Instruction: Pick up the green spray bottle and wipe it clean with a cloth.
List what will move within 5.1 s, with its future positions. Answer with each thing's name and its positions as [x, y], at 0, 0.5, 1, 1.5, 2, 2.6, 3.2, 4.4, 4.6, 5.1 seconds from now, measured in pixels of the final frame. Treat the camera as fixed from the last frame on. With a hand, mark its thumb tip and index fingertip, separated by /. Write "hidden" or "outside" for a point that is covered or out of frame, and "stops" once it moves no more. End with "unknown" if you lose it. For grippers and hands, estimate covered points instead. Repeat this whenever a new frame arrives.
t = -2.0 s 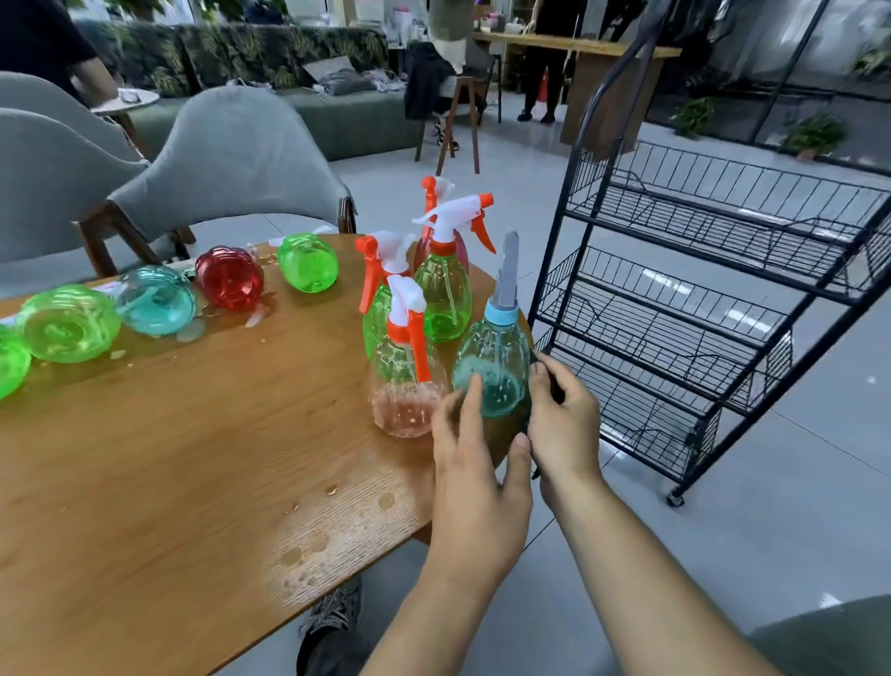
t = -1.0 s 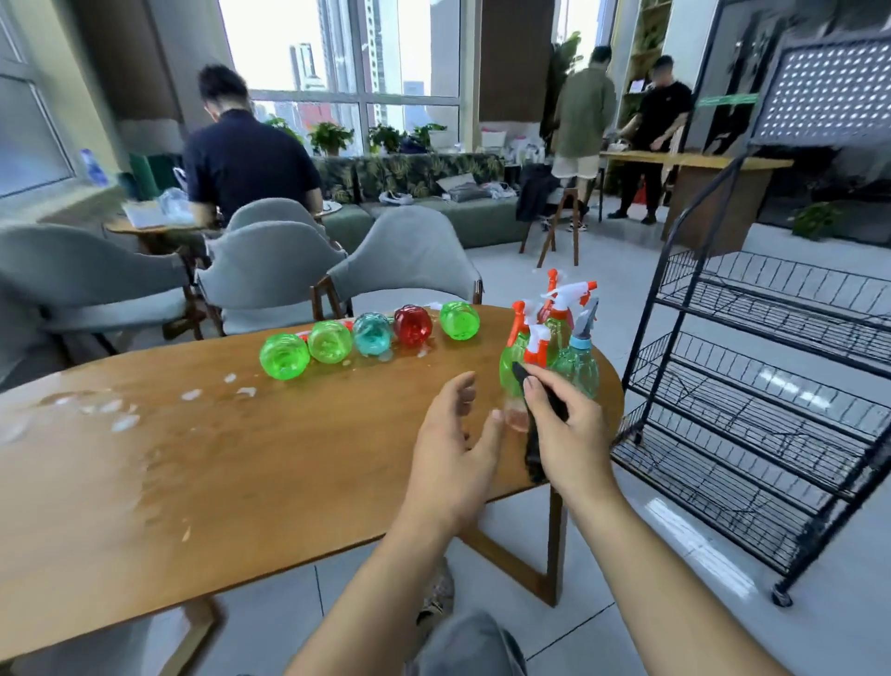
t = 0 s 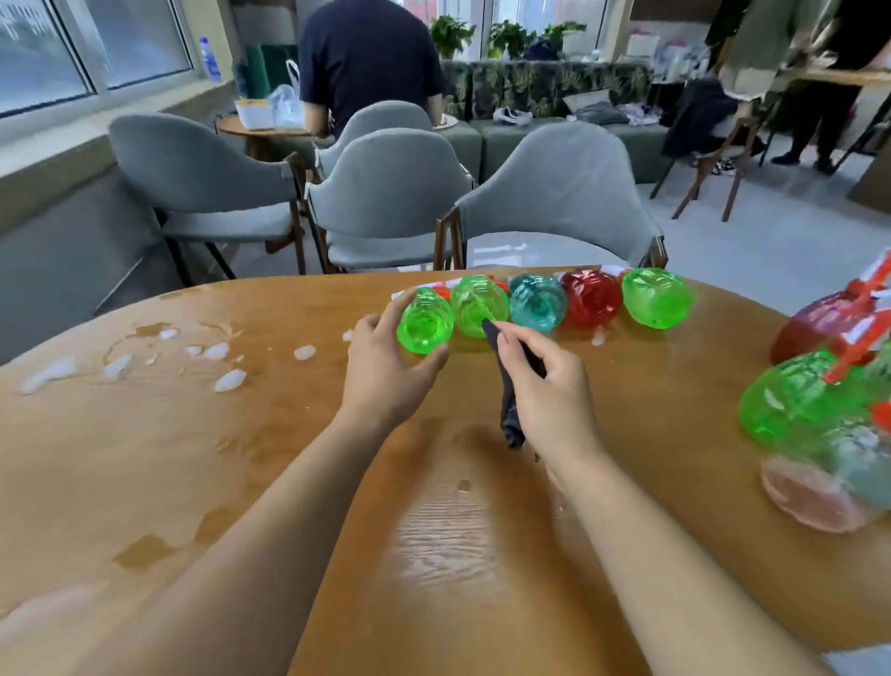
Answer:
green spray bottle with pink nozzle: [425, 321] [413, 311] [365, 346] [400, 394] [380, 419] [390, 449] [406, 463] [371, 426] [376, 427] [360, 421]
dark gray cloth: [512, 383] [496, 377] [499, 450] [484, 460] [508, 406] [461, 423] [431, 414] [467, 409] [465, 448] [419, 449]
left hand: [446, 346]/[414, 289] [445, 323]/[409, 283] [343, 344]/[330, 332] [355, 454]/[380, 405] [328, 425]/[389, 403] [379, 467]/[382, 393] [362, 455]/[390, 395] [315, 411]/[342, 366] [322, 409]/[346, 367] [304, 403]/[327, 368]
right hand: [503, 334]/[489, 322] [512, 359]/[510, 315] [464, 383]/[484, 390] [445, 427]/[471, 429] [502, 390]/[508, 358] [467, 394]/[436, 373] [438, 391]/[414, 359] [459, 421]/[475, 369] [454, 415]/[476, 386] [429, 442]/[430, 389]

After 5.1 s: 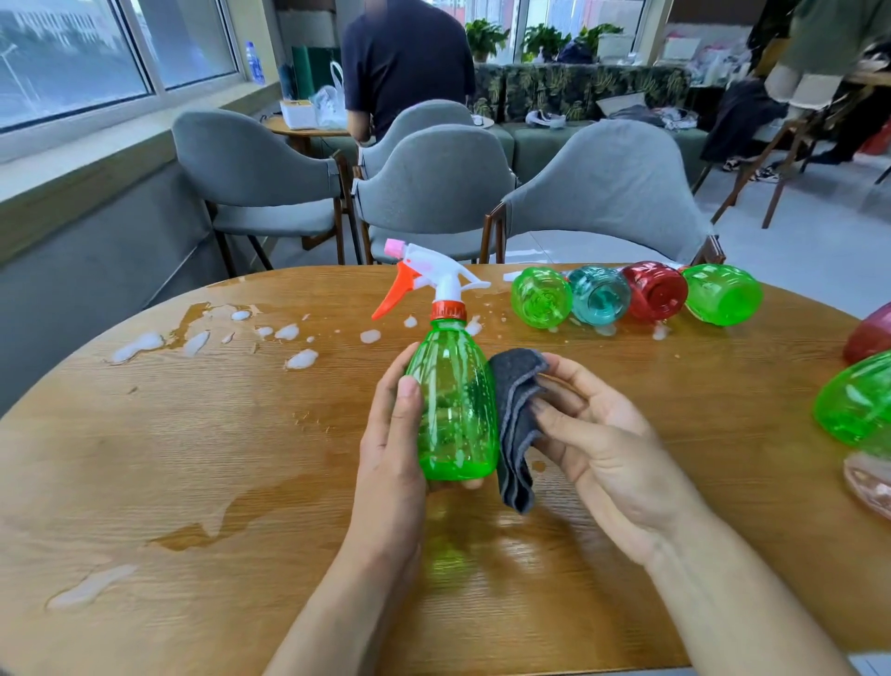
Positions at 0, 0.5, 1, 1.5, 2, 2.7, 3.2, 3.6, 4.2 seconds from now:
green spray bottle with pink nozzle: [451, 394] [449, 392] [446, 391] [450, 399] [440, 387] [439, 391] [469, 401] stops
dark gray cloth: [515, 421] [512, 439] [522, 443] [516, 448] [523, 452] [518, 452] [541, 442] [514, 410] [521, 382]
left hand: [413, 370]/[426, 341] [412, 362]/[421, 334] [411, 371]/[417, 331] [429, 370]/[431, 341] [407, 373]/[410, 331] [405, 363]/[409, 334] [443, 389]/[449, 344] [447, 384]/[442, 346] [446, 395]/[449, 349]
right hand: [529, 413]/[523, 365] [519, 407]/[510, 381] [525, 397]/[516, 385] [509, 398]/[499, 392] [547, 399]/[514, 408] [517, 427]/[519, 411] [509, 382]/[547, 372] [525, 383]/[546, 349] [525, 357]/[505, 341]

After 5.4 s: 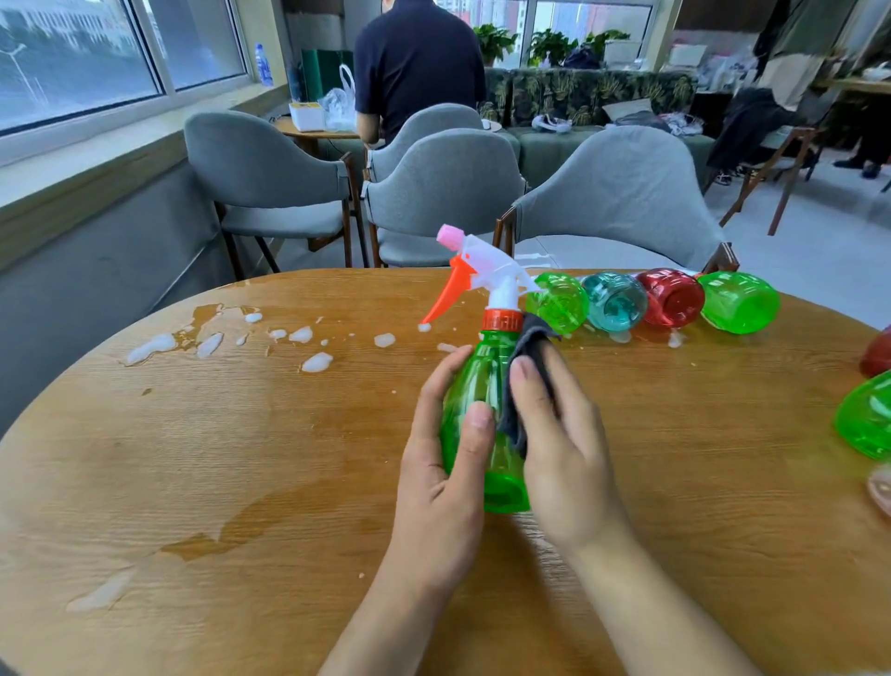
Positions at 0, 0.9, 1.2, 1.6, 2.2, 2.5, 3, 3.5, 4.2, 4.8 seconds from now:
green spray bottle with pink nozzle: [490, 411] [501, 412] [513, 417] [509, 412] [450, 384] [436, 384] [459, 395] [489, 408] [488, 409] [511, 418]
dark gray cloth: [528, 365] [536, 350] [553, 375] [562, 377] [493, 417] [554, 416] [512, 417] [524, 362] [529, 395] [536, 344]
left hand: [488, 407]/[481, 351] [493, 402]/[489, 357] [478, 396]/[482, 379] [489, 391]/[482, 360] [429, 368]/[421, 333] [405, 365]/[398, 326] [449, 381]/[435, 336] [477, 398]/[467, 347] [475, 394]/[464, 353] [495, 393]/[497, 356]
right hand: [508, 359]/[482, 339] [532, 349]/[508, 326] [548, 365]/[531, 363] [562, 382]/[538, 361] [515, 427]/[496, 390] [541, 411]/[561, 383] [523, 399]/[516, 349] [535, 380]/[513, 348] [532, 391]/[501, 369] [557, 367]/[530, 327]

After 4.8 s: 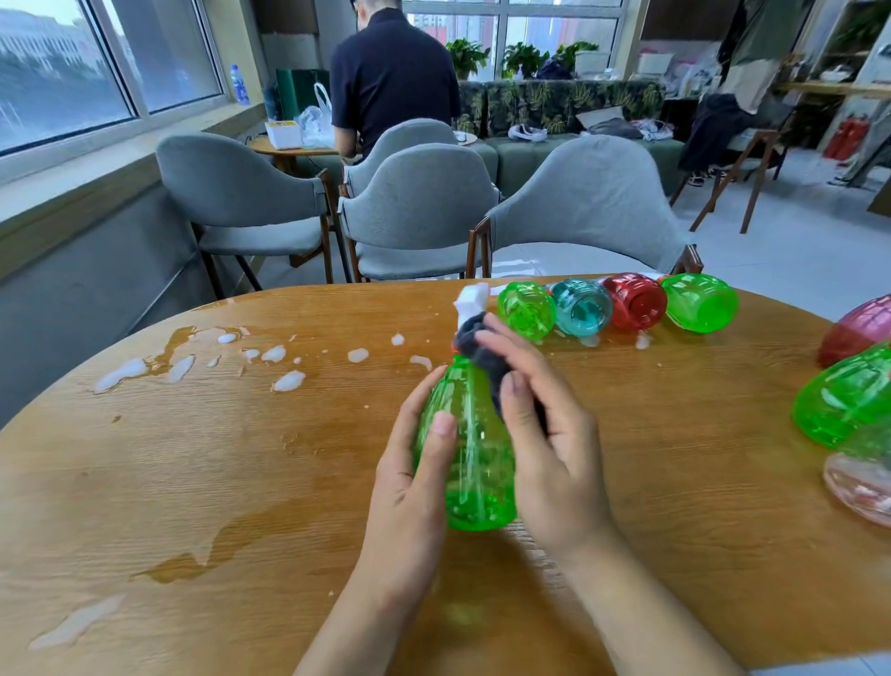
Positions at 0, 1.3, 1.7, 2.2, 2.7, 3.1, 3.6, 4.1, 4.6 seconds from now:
green spray bottle with pink nozzle: [468, 429] [413, 411] [456, 426] [387, 407] [433, 428] [451, 449] [413, 437] [386, 423] [409, 422]
dark gray cloth: [487, 355] [415, 531] [496, 382] [487, 479] [496, 439] [444, 389] [463, 420] [381, 515] [487, 459]
left hand: [449, 406]/[454, 369] [374, 391]/[387, 348] [425, 402]/[430, 361] [327, 391]/[363, 365] [410, 397]/[423, 376] [427, 406]/[434, 374] [382, 408]/[397, 374] [350, 399]/[373, 376] [358, 400]/[399, 380]
right hand: [509, 377]/[481, 340] [447, 492]/[420, 514] [516, 384]/[483, 362] [515, 461]/[483, 470] [514, 418]/[484, 404] [472, 405]/[443, 385] [503, 426]/[464, 423] [414, 517]/[385, 523] [500, 435]/[466, 433]

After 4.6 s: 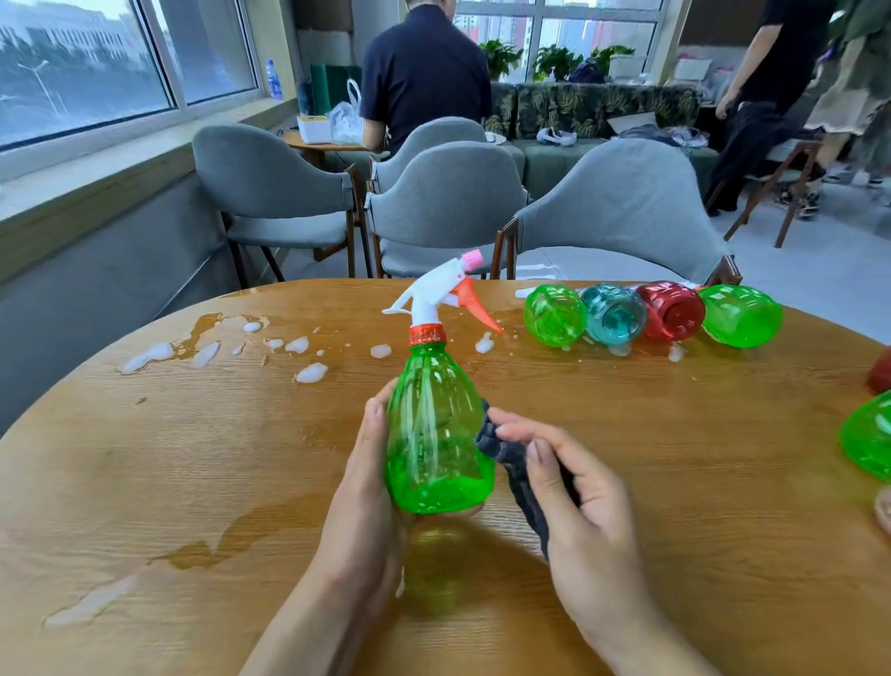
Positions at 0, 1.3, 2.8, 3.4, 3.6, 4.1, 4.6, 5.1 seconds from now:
green spray bottle with pink nozzle: [436, 422] [447, 426] [473, 476] [479, 476] [470, 476] [486, 472] [468, 465] [462, 463]
dark gray cloth: [518, 467] [503, 449] [486, 373] [528, 349] [482, 390] [527, 349] [540, 362] [615, 348]
left hand: [386, 397]/[427, 379] [422, 407]/[425, 358] [518, 498]/[470, 409] [525, 504]/[476, 412] [511, 496]/[467, 411] [524, 504]/[486, 416] [501, 495]/[471, 413] [512, 474]/[463, 406]
right hand: [531, 443]/[497, 438] [511, 427]/[489, 395] [527, 399]/[499, 368] [560, 389]/[534, 346] [525, 420]/[485, 390] [564, 383]/[536, 350] [577, 395]/[549, 354] [622, 368]/[616, 329]

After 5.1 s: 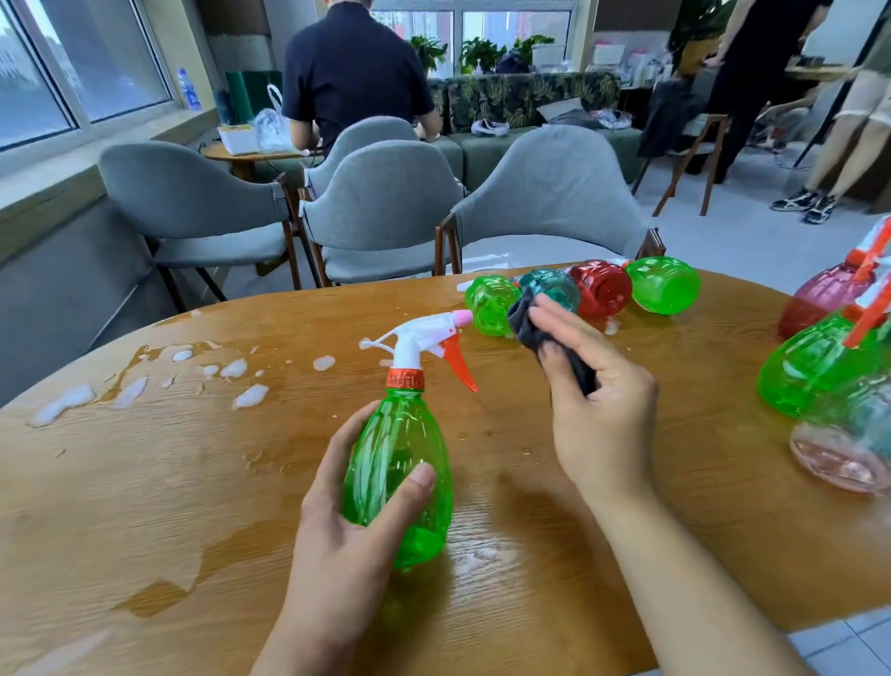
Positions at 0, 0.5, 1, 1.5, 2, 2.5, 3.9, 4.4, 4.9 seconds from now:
green spray bottle with pink nozzle: [400, 467] [424, 464] [469, 429] [472, 433] [462, 451] [472, 469] [466, 468] [460, 471] [458, 459]
dark gray cloth: [540, 332] [534, 387] [523, 388] [522, 387] [522, 340] [490, 339] [499, 324] [541, 364] [547, 357]
left hand: [449, 470]/[397, 409] [451, 485]/[410, 402] [445, 417]/[444, 394] [417, 423]/[442, 387] [502, 474]/[447, 395] [501, 505]/[459, 415] [503, 508]/[458, 413] [491, 512]/[456, 416] [492, 479]/[449, 400]
right hand: [549, 350]/[538, 312] [532, 371]/[528, 334] [516, 394]/[512, 358] [521, 397]/[517, 359] [540, 356]/[522, 324] [529, 369]/[494, 332] [531, 358]/[502, 318] [542, 347]/[512, 319] [559, 348]/[524, 324]

